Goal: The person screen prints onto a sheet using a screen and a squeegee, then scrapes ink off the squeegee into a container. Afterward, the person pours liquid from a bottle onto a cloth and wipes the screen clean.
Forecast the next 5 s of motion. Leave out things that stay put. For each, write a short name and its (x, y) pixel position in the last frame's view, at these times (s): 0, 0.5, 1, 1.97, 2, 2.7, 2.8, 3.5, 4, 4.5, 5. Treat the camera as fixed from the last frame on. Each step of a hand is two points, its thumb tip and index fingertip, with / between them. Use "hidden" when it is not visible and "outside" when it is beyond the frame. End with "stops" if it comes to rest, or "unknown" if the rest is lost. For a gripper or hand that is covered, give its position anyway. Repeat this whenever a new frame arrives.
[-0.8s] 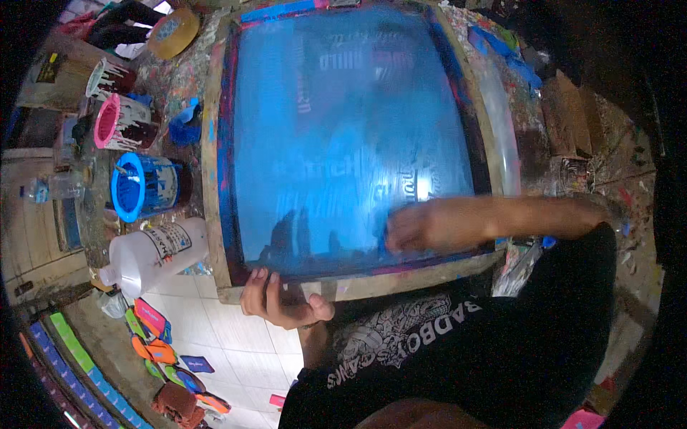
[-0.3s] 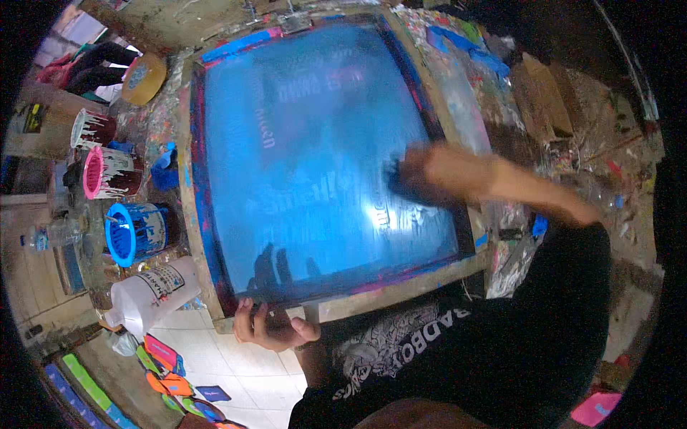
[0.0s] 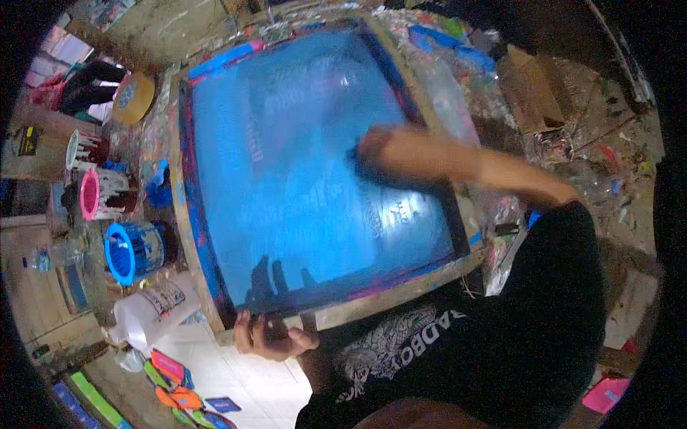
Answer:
small blue wiping cloth: (357, 153) (358, 137) (389, 193) (259, 178) (262, 209) (225, 77) (224, 112) (243, 145) (73, 113) hidden hidden
clear plastic sheet: (451, 102) (451, 102) (451, 102) (451, 102) (451, 102) (451, 102) (451, 102) (451, 102) (451, 102) (451, 102) (493, 137)
left hand: (292, 326)/(258, 313) (290, 326)/(258, 314) (291, 328)/(260, 316) (308, 325)/(274, 315) (310, 325)/(277, 314) (314, 323)/(285, 314) (310, 326)/(285, 314) (311, 322)/(292, 309) (302, 326)/(274, 310) (285, 316)/(259, 304) (281, 309)/(251, 295)
right hand: (384, 168)/(380, 162) (386, 175)/(373, 171) (417, 206)/(407, 197) (297, 182)/(268, 175) (301, 197)/(271, 191) (247, 102)/(224, 106) (254, 116)/(233, 118) (273, 164)/(245, 168) (84, 126)/(77, 114) (546, 182)/(505, 184) (537, 184)/(526, 162)

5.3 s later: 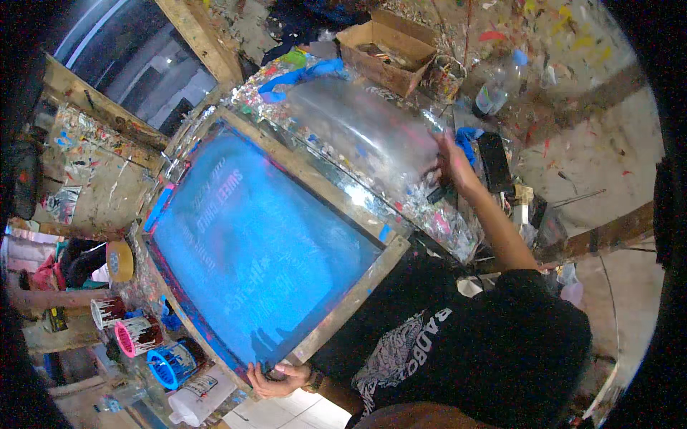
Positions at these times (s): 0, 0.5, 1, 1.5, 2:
clear plastic sheet: (367, 129) (364, 128) (368, 122) (345, 136) (345, 136)
long blue fabric strip: (301, 75) (301, 75) (301, 75) (275, 91) (296, 76)
left hand: (275, 366)/(255, 363) (275, 367)/(256, 366) (281, 359)/(264, 358) (290, 358)/(273, 361) (246, 402)/(238, 416)
right hand: (443, 131)/(426, 135) (440, 133)/(438, 118) (433, 117)/(446, 110) (265, 95)/(276, 70) (281, 60)/(276, 60)

